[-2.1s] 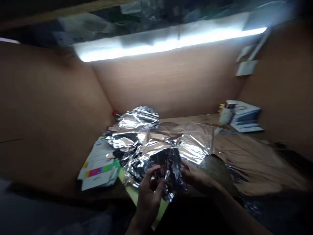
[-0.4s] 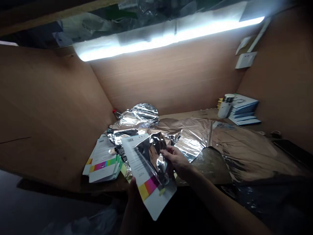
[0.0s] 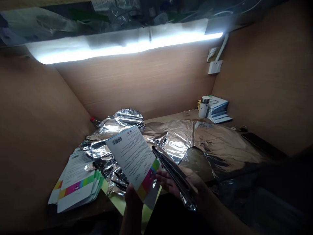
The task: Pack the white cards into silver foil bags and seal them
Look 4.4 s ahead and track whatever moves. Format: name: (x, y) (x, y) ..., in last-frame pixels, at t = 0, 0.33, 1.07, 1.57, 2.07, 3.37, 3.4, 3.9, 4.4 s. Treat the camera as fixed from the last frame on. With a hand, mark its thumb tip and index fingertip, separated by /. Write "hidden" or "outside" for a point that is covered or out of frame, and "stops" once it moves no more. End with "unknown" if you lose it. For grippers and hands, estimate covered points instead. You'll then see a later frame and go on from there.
folded silver foil piece: (174, 178) (175, 187) (170, 184) (167, 175) hidden hidden hidden hidden hidden
white card packet with rainbow stripe: (135, 163) (135, 159) (145, 154) (163, 159) (194, 161) (192, 156) (192, 156) (190, 158) (179, 161)
left hand: (125, 183)/(138, 171) (128, 171)/(141, 161) (137, 166)/(147, 150) (151, 161)/(169, 153) unknown
right hand: (173, 169)/(162, 171) (174, 178)/(167, 180) (170, 167)/(169, 163) (174, 180)/(169, 178) (182, 200)/(184, 175) (197, 172)/(199, 171) (197, 173)/(198, 171) (197, 178)/(191, 172) (155, 195)/(150, 190)

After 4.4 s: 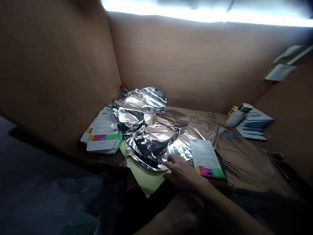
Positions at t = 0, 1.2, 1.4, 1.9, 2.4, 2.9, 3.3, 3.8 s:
yellow-green sheet: (146, 178) (145, 169) (143, 174) (149, 177) (170, 181) (170, 187) (169, 189) (166, 186)
left hand: (203, 211)/(202, 210) (151, 181)/(160, 174) (140, 192)/(152, 186) (158, 207)/(167, 198) (163, 171)/(166, 160) (164, 164)/(169, 160) (164, 164)/(169, 160) (162, 164)/(165, 161)
right hand: (164, 173)/(161, 167) (171, 162)/(168, 150) (172, 161)/(168, 150) (174, 191)/(169, 178) (186, 199)/(183, 187) (175, 176)/(171, 173) (173, 172)/(171, 173) (205, 163)/(206, 167)

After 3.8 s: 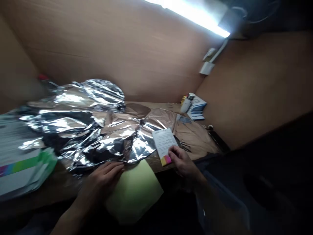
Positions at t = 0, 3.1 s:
yellow-green sheet: (134, 192) (152, 171)
large silver foil sheet: (142, 134) (180, 131)
left hand: (124, 171)/(129, 166) (162, 125)/(163, 119)
right hand: (168, 153)/(169, 157) (212, 174)/(209, 176)

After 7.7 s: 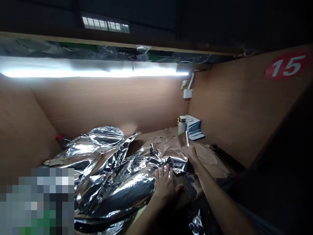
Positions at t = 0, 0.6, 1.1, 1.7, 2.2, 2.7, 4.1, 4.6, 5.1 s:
large silver foil sheet: (147, 171) (128, 181) (138, 177) (117, 152) (154, 176) (164, 177) (180, 160) (172, 173) (170, 177)
left hand: (182, 184)/(173, 168) (172, 194)/(172, 188) (148, 164)/(151, 160) (134, 198)/(138, 181) (111, 188)/(110, 185) (133, 157)/(129, 163) (181, 195)/(185, 191) unknown
right hand: (182, 145)/(182, 147) (143, 204)/(141, 202) (164, 170)/(165, 172) (143, 117)/(145, 118) (203, 155)/(203, 154) (187, 164)/(187, 156) (200, 157)/(200, 163) (205, 169)/(205, 175) (202, 161)/(202, 161)

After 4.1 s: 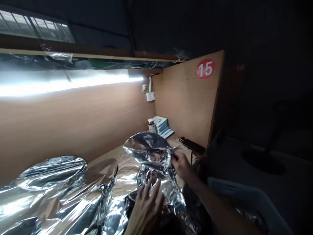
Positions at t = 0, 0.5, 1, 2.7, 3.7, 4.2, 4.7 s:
large silver foil sheet: (152, 166) (149, 183) (145, 190) (141, 203) (151, 181) (155, 172) (156, 174)
right hand: (167, 156)/(168, 162) (177, 164)/(178, 169) (171, 159)/(171, 158) outside unknown

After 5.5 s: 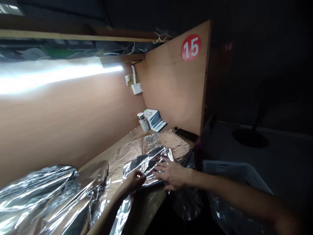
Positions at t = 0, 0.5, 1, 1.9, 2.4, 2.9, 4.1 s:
large silver foil sheet: (149, 167) (154, 167) (158, 163) (171, 180) (154, 227) outside outside
left hand: (147, 174)/(145, 179) (140, 170)/(137, 178) (149, 164)/(150, 156) (157, 197)/(161, 190) (136, 214)/(141, 212) outside unknown
right hand: (165, 189)/(154, 176) (161, 157)/(165, 157) (155, 154)/(155, 148) unknown

